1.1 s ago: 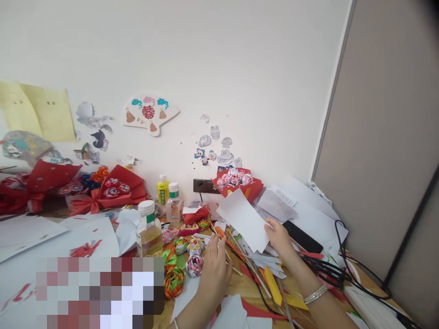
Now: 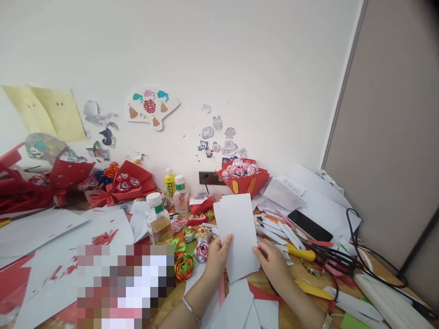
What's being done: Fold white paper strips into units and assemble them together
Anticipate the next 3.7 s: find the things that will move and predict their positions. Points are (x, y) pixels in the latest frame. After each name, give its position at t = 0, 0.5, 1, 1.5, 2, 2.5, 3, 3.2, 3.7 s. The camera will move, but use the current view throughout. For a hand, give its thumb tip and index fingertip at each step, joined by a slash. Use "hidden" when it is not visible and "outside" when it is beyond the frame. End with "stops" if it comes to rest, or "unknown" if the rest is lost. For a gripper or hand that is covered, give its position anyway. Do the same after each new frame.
white paper sheets: (237, 235) (238, 237) (238, 239) (235, 244) (240, 231) (237, 232) stops
left hand: (230, 235)/(235, 236) (230, 235)/(235, 237) (239, 242)/(237, 236) (234, 240)/(237, 231) (247, 250)/(243, 231) (249, 252)/(243, 233) (247, 252)/(241, 232) (248, 252)/(241, 232) (248, 250)/(242, 236)
right hand: (255, 246)/(257, 256) (256, 247)/(256, 259) (254, 250)/(253, 242) (256, 252)/(255, 260) (246, 258)/(243, 255) (249, 255)/(245, 247) stops

